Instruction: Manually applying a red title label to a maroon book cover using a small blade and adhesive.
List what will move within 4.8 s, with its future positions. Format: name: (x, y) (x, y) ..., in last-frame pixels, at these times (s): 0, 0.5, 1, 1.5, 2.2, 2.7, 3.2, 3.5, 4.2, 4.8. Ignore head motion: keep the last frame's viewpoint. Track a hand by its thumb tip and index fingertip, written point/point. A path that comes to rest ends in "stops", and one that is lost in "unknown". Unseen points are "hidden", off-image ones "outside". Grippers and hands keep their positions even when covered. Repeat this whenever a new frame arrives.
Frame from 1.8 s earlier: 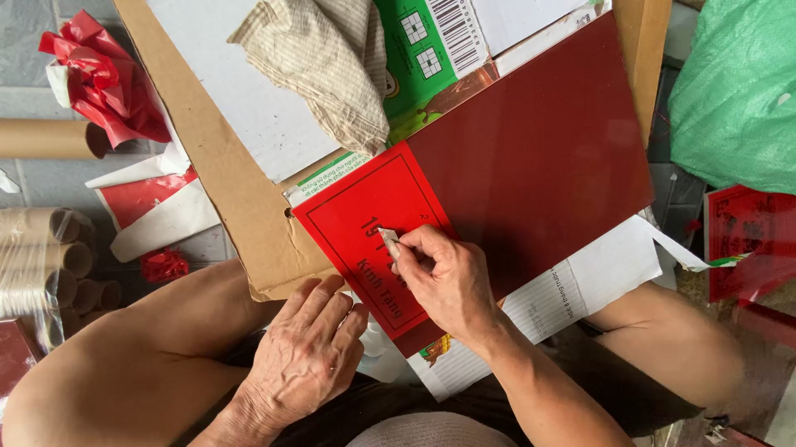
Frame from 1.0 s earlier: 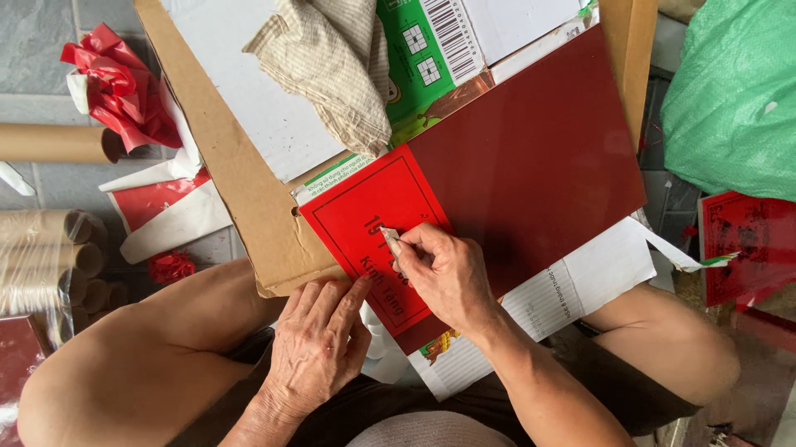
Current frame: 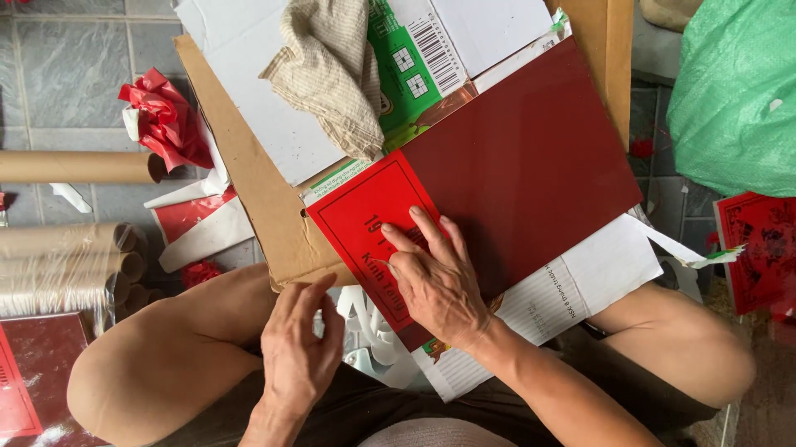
small metal blade: (426, 253) (409, 252) (410, 247) (419, 250) stops
small wad of red vinyl scraps: hidden (343, 331) (379, 303) (404, 368) (398, 373) (386, 363) (407, 352) (433, 355) (421, 358) (423, 370)
left hand: (327, 303)/(329, 273) (313, 341)/(331, 304) (274, 313)/(357, 280) (291, 366)/(388, 328) (358, 368)/(400, 317) (374, 361)/(429, 329) (396, 368)/(428, 321) (402, 377)/(393, 312) (407, 362)/(391, 313) (444, 425)/(403, 310)
right hand: (393, 268)/(398, 261) (415, 260)/(419, 254) (406, 300)/(405, 267) (414, 370)/(407, 365) (406, 394)/(394, 364) (394, 379)/(390, 365) (423, 354)/(410, 354) (436, 359)/(434, 356) (420, 367)/(421, 365) (438, 374)/(426, 378)

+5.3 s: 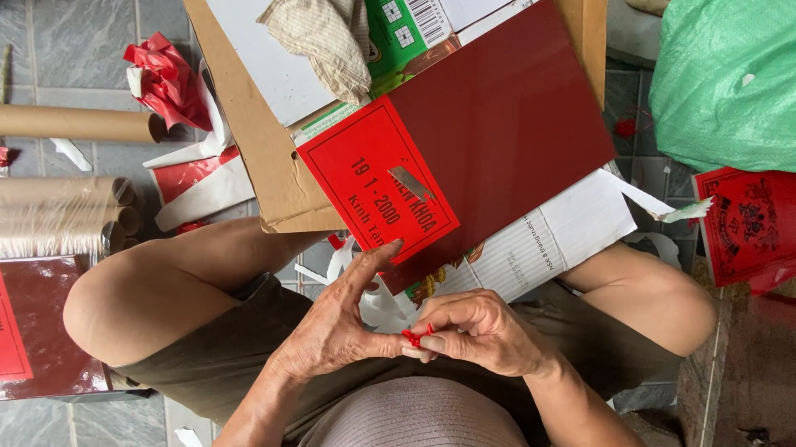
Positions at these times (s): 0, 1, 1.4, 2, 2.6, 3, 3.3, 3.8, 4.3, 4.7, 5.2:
small wad of red vinyl scraps: (415, 335) (416, 337) (419, 335) (423, 309) (429, 339) hidden hidden hidden (644, 242) hidden hidden
left hand: (416, 358)/(395, 241) (415, 364)/(398, 251) (418, 369)/(397, 250) (426, 373)/(405, 254) (430, 350)/(441, 334) (425, 314)/(428, 315) (400, 291)/(406, 314) (384, 275)/(404, 322) (376, 307)/(360, 317) (358, 298)/(351, 307) (396, 287)/(380, 275)
right hand: (428, 344)/(414, 342) (424, 342)/(422, 347) (427, 341)/(425, 345) (436, 311)/(424, 314) (444, 337)/(431, 349) (446, 300)/(419, 322) (417, 317)/(411, 333) (405, 312)/(405, 293) (663, 209)/(641, 245) (578, 217)/(586, 192) (440, 214)/(441, 200)

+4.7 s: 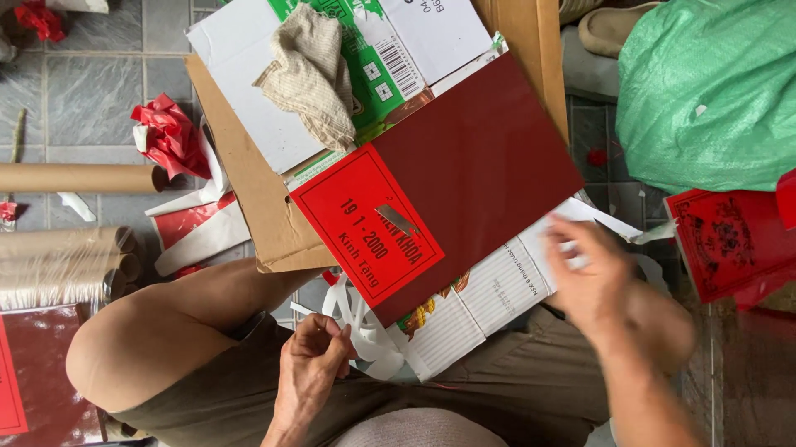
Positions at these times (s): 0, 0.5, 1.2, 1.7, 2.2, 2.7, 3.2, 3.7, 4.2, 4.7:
small metal blade: (397, 220) (397, 220) (397, 220) (397, 220) (371, 234) (368, 230) (427, 249) (446, 258) (386, 212) (398, 197)
left hand: (347, 329)/(341, 339) (381, 316)/(365, 305) (390, 281)/(388, 252) (404, 365)/(402, 351) (344, 331)/(341, 349) (337, 327)/(341, 328) (330, 328)/(330, 310) (345, 329)/(332, 309) (370, 292)/(363, 277) (398, 291)/(386, 246)
right hand: (546, 240)/(551, 216) (421, 244)/(420, 231) (419, 232)/(424, 229) (419, 350)/(403, 349) (392, 251)/(401, 233) (388, 232)/(398, 222) (438, 262)/(434, 256) (456, 263)/(445, 261) (402, 223)/(399, 225) (410, 215)/(410, 223)

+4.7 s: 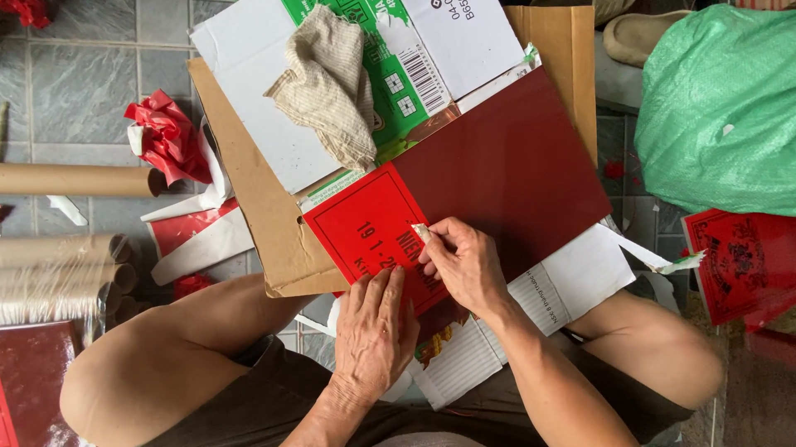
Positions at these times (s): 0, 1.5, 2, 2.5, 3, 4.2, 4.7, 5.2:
small metal blade: (423, 233) (424, 241) (415, 285) (413, 227) (411, 220) (416, 216) (408, 213) (407, 209)
left hand: (409, 315)/(398, 268) (410, 283)/(406, 229) (401, 296)/(396, 288) (391, 281)/(389, 249) (400, 267)/(393, 221) (373, 264)/(381, 257) (384, 265)/(379, 225) (399, 253)/(394, 205)
right hand: (424, 233)/(422, 240) (427, 240)/(418, 244) (423, 286)/(418, 294) (415, 227)/(413, 234) (415, 222)/(415, 229) (421, 225)/(416, 229) (411, 214)/(410, 224) (410, 215)/(410, 222)

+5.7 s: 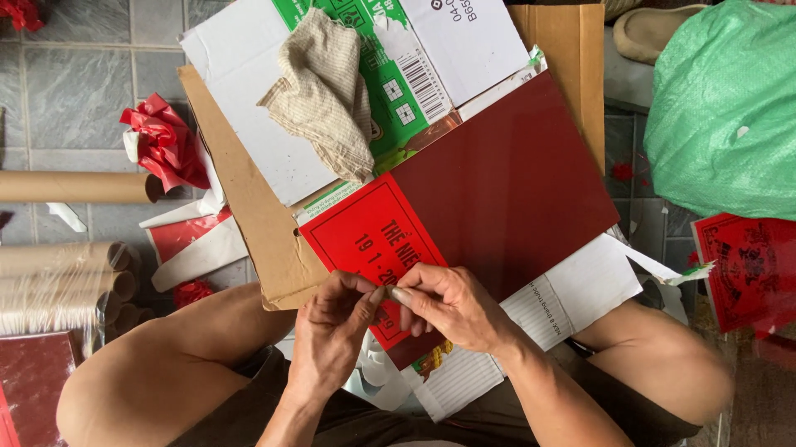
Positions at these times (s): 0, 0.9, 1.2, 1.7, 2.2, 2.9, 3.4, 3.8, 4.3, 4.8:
small metal blade: (391, 292) (413, 211) (397, 215) (392, 213) (391, 212) (399, 221) (398, 219) (399, 216) (386, 280) (399, 232)
left hand: (377, 296)/(378, 296) (373, 275)/(376, 211) (363, 277)/(358, 226) (368, 263)/(364, 213) (372, 249)/(377, 206) (369, 265)/(368, 240) (381, 266)/(381, 222) (384, 253)/(387, 209) (374, 286)/(374, 281) (365, 276)/(365, 262)
right hand: (399, 291)/(396, 303) (416, 212)/(411, 222) (399, 213)/(398, 221) (395, 212)/(397, 220) (391, 213)/(386, 224) (399, 220)/(401, 229) (402, 219)/(402, 226) (402, 217)/(402, 226) (395, 279)/(390, 290) (401, 230)/(401, 240)

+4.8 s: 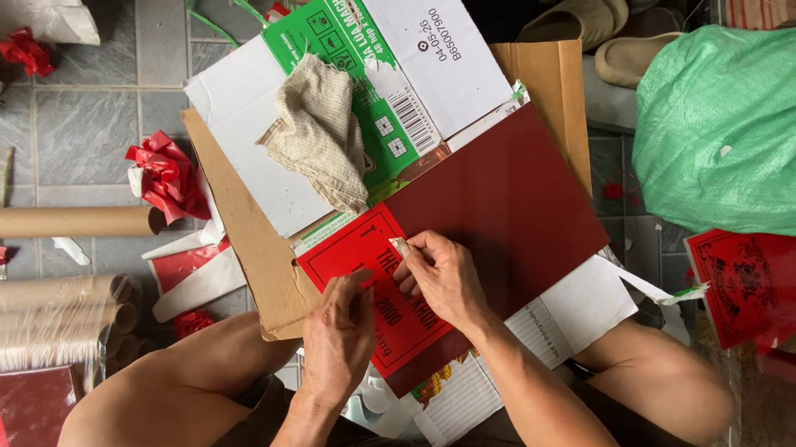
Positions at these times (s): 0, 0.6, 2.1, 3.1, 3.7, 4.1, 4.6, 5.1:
small metal blade: (399, 247) hidden (378, 243) (395, 272) (404, 241) (405, 241) (397, 239) (393, 243)
left hand: (366, 291)/(366, 278) (346, 293)/(340, 270) (349, 282)/(349, 252) (334, 274)/(332, 277) (377, 296)/(380, 237) (366, 300)/(383, 243) (385, 288)/(381, 237) (377, 286)/(380, 239)
right hand: (401, 245)/(401, 254) (371, 277)/(375, 272) (376, 243)/(379, 250) (403, 279)/(392, 287) (406, 239)/(406, 246) (408, 240)/(407, 245) (402, 239)/(404, 243) (399, 244)/(397, 247)

